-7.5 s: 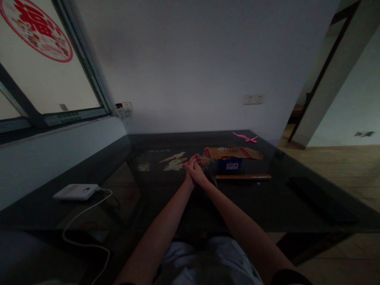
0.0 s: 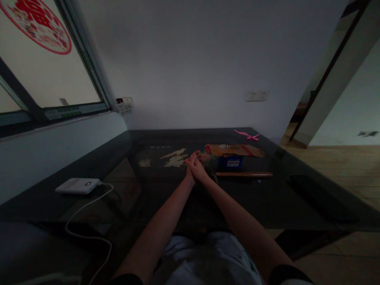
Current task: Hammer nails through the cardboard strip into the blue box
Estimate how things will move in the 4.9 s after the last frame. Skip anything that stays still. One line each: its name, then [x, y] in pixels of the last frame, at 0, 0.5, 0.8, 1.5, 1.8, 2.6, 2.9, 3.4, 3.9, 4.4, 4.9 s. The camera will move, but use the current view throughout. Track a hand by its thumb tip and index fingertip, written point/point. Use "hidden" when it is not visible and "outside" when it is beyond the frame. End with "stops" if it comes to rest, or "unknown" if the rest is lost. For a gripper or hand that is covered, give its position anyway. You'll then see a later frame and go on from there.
brown cardboard strip with red print: [235, 150] [235, 150] [235, 150] [235, 150] [235, 150] [235, 150] [235, 150] [235, 150] [233, 149] [213, 149] [200, 153]
small blue box: [231, 162] [231, 162] [231, 162] [231, 162] [231, 162] [231, 162] [231, 162] [231, 162] [228, 161] [209, 161] [198, 165]
left hand: [195, 156]/[199, 152] [194, 155]/[198, 152] [194, 156]/[198, 151] [194, 156]/[199, 151] [194, 156]/[199, 152] [194, 155]/[201, 150] [200, 155]/[205, 150] [204, 157]/[204, 154] [204, 157]/[200, 152] [199, 153]/[197, 147] [192, 153]/[192, 146]
right hand: [186, 161]/[184, 162] [186, 160]/[184, 161] [186, 160]/[184, 162] [186, 161]/[184, 162] [186, 160]/[184, 161] [186, 162]/[187, 154] [193, 166]/[195, 154] [243, 151]/[243, 147] [235, 152]/[238, 147] [216, 155]/[217, 148] [205, 160]/[206, 151]

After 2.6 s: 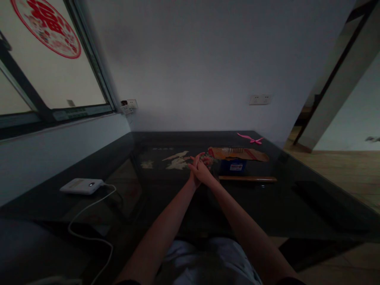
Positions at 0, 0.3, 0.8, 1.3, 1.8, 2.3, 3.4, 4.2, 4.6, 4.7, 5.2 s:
brown cardboard strip with red print: [238, 154] [238, 154] [238, 154] [236, 153] [216, 153] [203, 156] [203, 162] stops
small blue box: [234, 166] [234, 166] [234, 166] [231, 165] [212, 164] [201, 169] [202, 175] stops
left hand: [197, 158]/[203, 153] [203, 158]/[208, 153] [207, 160]/[207, 157] [207, 160]/[203, 155] [202, 156]/[200, 150] [195, 156]/[195, 149] [200, 160]/[201, 159] [198, 160]/[198, 162] stops
right hand: [189, 164]/[190, 157] [195, 169]/[198, 157] [246, 155]/[247, 151] [239, 156]/[241, 151] [218, 158]/[220, 151] [208, 163]/[209, 154] [214, 157]/[209, 154] [207, 157]/[206, 158] [208, 155]/[207, 158] [207, 156]/[206, 157] [206, 158]/[205, 158]

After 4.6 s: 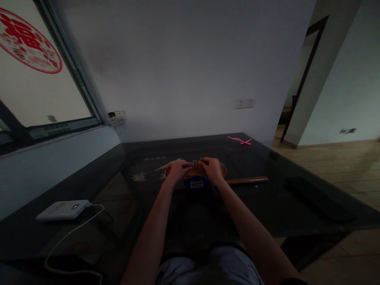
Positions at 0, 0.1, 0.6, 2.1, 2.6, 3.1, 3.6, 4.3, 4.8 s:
bunch of dark nails: [192, 164] [192, 164] [191, 163] [191, 164] [153, 173] [154, 182] [153, 181] hidden hidden
bunch of dark nails: [197, 164] [197, 164] [197, 163] [196, 164] [195, 165] [193, 166] [157, 195] [157, 183] [160, 184]
left hand: [192, 168]/[191, 170] [192, 167]/[191, 170] [192, 165]/[191, 167] [191, 163]/[192, 164] [154, 175]/[154, 176] [154, 184]/[156, 183] stops
right hand: [200, 162]/[199, 164] [200, 162]/[199, 164] [199, 165]/[198, 164] [198, 163]/[198, 164] [197, 164]/[197, 165] [192, 168]/[192, 169] [161, 197]/[160, 197] [161, 185]/[158, 187] [161, 185]/[160, 186]

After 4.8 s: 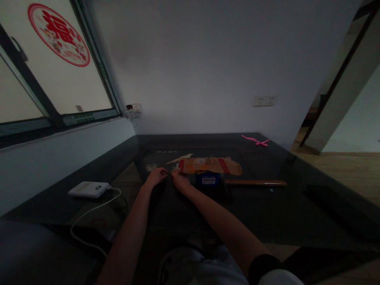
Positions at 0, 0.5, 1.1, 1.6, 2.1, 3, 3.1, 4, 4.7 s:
left hand: [166, 176]/[167, 173] [168, 177]/[168, 177] [167, 180]/[166, 181] [169, 178]/[166, 179] [170, 161]/[171, 162] [205, 164]/[206, 163] [205, 163]/[206, 163] [166, 180]/[168, 177] [165, 179]/[165, 179]

